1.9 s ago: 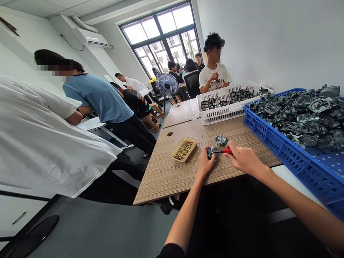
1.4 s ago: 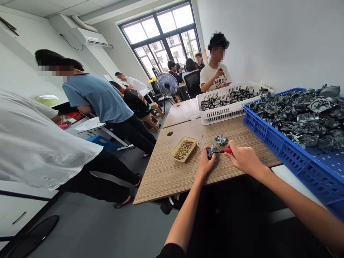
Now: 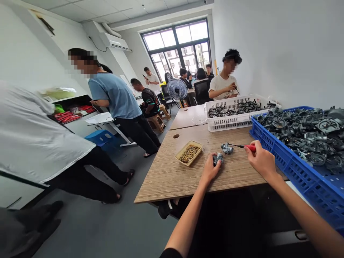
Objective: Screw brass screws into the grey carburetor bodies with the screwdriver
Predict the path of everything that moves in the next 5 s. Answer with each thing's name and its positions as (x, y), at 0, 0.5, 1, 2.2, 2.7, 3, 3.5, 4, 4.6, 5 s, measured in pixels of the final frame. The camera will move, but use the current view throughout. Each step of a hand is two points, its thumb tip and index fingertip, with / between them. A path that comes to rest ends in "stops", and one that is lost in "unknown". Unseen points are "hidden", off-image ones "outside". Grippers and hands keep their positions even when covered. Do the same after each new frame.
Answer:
red-handled screwdriver: (246, 148) (244, 155) (222, 154) stops
grey carburetor body: (218, 159) (214, 159) (209, 161) hidden outside outside outside hidden hidden hidden
grey carburetor body: (227, 149) (227, 149) (227, 149) (227, 149) (227, 149) (227, 149) (227, 149) (227, 149) (223, 155) (222, 160)
left hand: (220, 160)/(218, 156) (219, 160)/(217, 156) (209, 155)/(211, 154) (204, 153)/(211, 155) (204, 153)/(212, 156) (204, 153)/(211, 157) (206, 154)/(212, 157) (206, 155)/(212, 158) (209, 154)/(212, 156) (215, 157)/(216, 155)
right hand: (246, 148)/(250, 148) (247, 156)/(248, 152) (216, 164)/(215, 153) unknown

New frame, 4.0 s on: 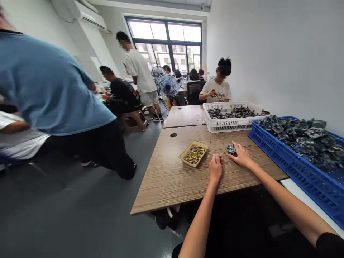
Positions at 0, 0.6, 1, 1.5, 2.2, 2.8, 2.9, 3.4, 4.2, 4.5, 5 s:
grey carburetor body: (232, 150) (228, 156) (229, 161) stops
left hand: (216, 155)/(221, 158) (219, 155)/(221, 157) (224, 157)/(224, 155) (224, 158)/(226, 154) (191, 153)/(194, 153) (194, 154)/(196, 156) (194, 154)/(195, 156) (193, 154)/(195, 153) (196, 156)/(197, 155) stops
right hand: (229, 154)/(231, 141) (228, 159)/(224, 150) (227, 165)/(223, 153) (238, 158)/(238, 158) (240, 159)/(241, 156) stops

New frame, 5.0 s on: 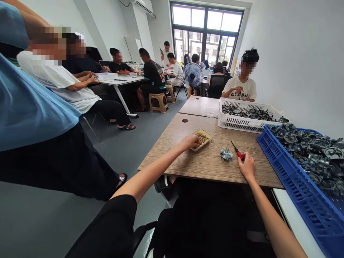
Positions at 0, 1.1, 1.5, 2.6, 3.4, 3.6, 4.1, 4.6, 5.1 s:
red-handled screwdriver: (238, 152) (238, 152) (238, 152) (237, 151) (253, 153) (253, 155) (253, 155) (251, 156) (249, 156)
left hand: (196, 144)/(198, 145) (225, 154)/(224, 155) (224, 155)/(223, 156) (225, 155)/(227, 155) (227, 156)/(226, 151) (227, 156)/(226, 152) (226, 157)/(227, 156) stops
right hand: (239, 157)/(241, 156) (240, 158)/(241, 156) (239, 157)/(241, 156) (238, 154)/(238, 154) (256, 156)/(251, 153) (258, 158)/(251, 155) (257, 157)/(252, 154) (256, 158)/(250, 156) (252, 157)/(249, 155)

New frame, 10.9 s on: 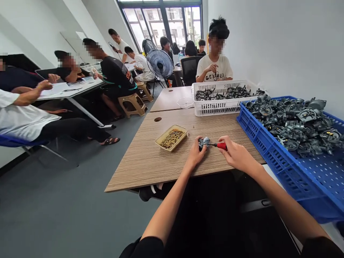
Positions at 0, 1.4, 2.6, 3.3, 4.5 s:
red-handled screwdriver: (218, 145) (222, 143) (220, 143) (219, 144) (229, 137)
right hand: (220, 148)/(219, 143) (222, 145)/(224, 142) (222, 144)/(226, 144) (220, 145)/(224, 145) (230, 139)/(230, 136)

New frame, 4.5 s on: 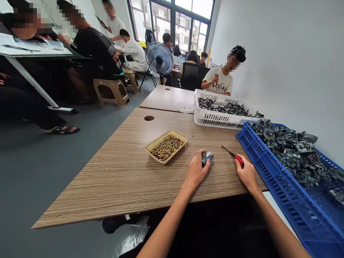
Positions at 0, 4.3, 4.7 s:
grey carburetor body: (207, 158) outside hidden
left hand: (208, 160)/(207, 152) (204, 155)/(195, 152) (198, 157)/(198, 155)
right hand: (237, 159)/(235, 156) outside outside

